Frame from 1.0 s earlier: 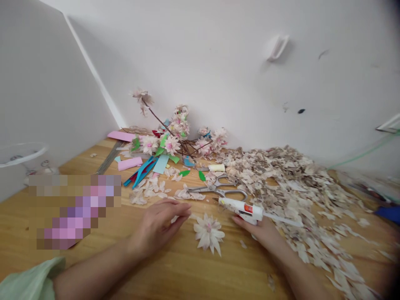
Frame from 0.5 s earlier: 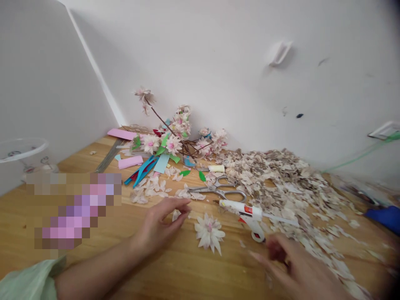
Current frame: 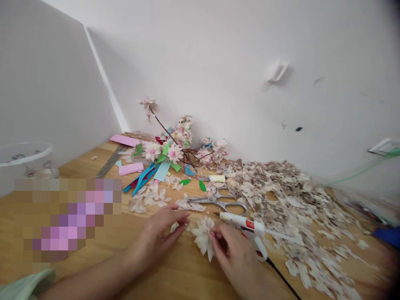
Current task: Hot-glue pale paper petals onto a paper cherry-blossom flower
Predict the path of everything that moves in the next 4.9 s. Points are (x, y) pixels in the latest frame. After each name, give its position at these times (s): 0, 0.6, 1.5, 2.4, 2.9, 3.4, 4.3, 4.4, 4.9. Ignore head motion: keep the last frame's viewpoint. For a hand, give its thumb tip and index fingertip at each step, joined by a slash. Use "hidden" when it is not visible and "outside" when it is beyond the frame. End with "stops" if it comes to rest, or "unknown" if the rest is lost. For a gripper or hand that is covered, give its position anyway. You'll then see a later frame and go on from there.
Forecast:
pale paper flower with pink center: (206, 235) (207, 236) (202, 242) stops
pale paper petal: (191, 225) (194, 234) (191, 237) (192, 234) hidden hidden hidden hidden hidden
left hand: (184, 224)/(193, 216) (190, 237)/(193, 217) (192, 241)/(187, 215) (192, 238)/(189, 216) (200, 246)/(192, 220) (199, 245)/(191, 221) (198, 250)/(191, 219) (198, 251)/(191, 219) (197, 245)/(191, 218)
right hand: (214, 235)/(212, 242) (215, 244)/(209, 258) (204, 258)/(198, 263) (206, 257)/(199, 267) (204, 260)/(198, 269) stops

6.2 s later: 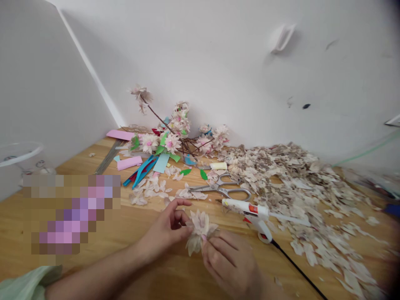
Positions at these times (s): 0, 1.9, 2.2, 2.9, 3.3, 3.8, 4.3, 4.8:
pale paper flower with pink center: (201, 231) (221, 225) (220, 235) (206, 240) (205, 241) (202, 242) (204, 241) (207, 241)
left hand: (198, 229)/(191, 206) (181, 207)/(179, 196) (186, 205)/(177, 195) (186, 202)/(178, 197) (193, 215)/(193, 210) (190, 216)/(190, 211) (192, 219)/(195, 217) (194, 221)/(194, 218)
right hand: (204, 248)/(198, 253) (220, 221)/(224, 220) (221, 222)/(218, 227) (212, 240)/(209, 239) (210, 227)/(203, 225) (201, 226)/(189, 223) (206, 221)/(193, 228) (211, 221)/(203, 228)

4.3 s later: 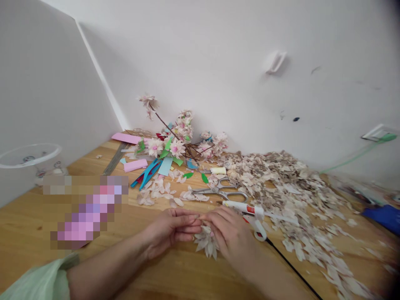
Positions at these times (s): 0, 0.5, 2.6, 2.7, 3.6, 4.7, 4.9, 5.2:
white hot glue gun: (250, 211) (250, 211) (250, 211) (250, 211) (250, 212) (264, 214) (250, 229) (243, 234)
pale paper petal: hidden hidden (173, 210) (174, 210) (177, 208) (189, 207) (190, 207) (191, 213)
right hand: (212, 219)/(200, 225) (216, 219)/(209, 225) (258, 230)/(249, 210) unknown

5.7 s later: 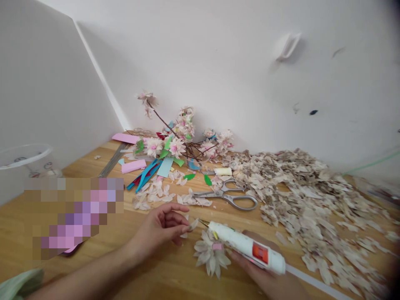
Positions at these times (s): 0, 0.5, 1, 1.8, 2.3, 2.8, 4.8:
white hot glue gun: (249, 249) (248, 249) (249, 250) (249, 248) (247, 250) hidden (264, 226)
pale paper flower with pink center: (212, 253) (212, 253) (212, 253) (212, 253) (212, 253) (212, 253) (208, 260)
left hand: (192, 229)/(187, 213) (192, 231)/(188, 214) (192, 230)/(188, 214) (193, 231)/(189, 216) (192, 229)/(188, 215) (189, 228)/(187, 214) (188, 255)/(211, 249)

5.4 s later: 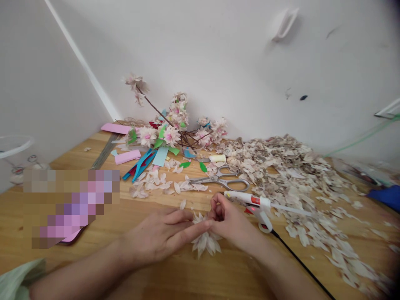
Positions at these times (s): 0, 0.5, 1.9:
pale paper flower with pink center: (206, 235) (203, 231) (202, 227)
left hand: (185, 230)/(212, 219) (184, 232)/(206, 212) (183, 226)/(205, 211)
right hand: (206, 223)/(213, 212) (206, 218)/(212, 210) (205, 211)/(216, 208)

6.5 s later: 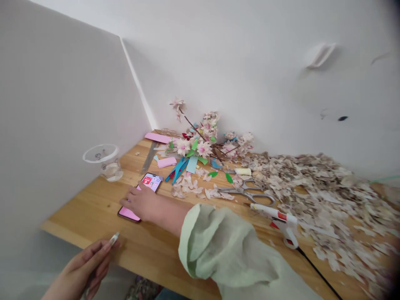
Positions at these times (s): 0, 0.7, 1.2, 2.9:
smartphone with pink screen: (141, 197) (137, 202) (136, 203) (130, 205)
right hand: (134, 209)/(124, 204) (138, 217)/(120, 205) (137, 218)/(118, 207) (131, 222)/(123, 209)

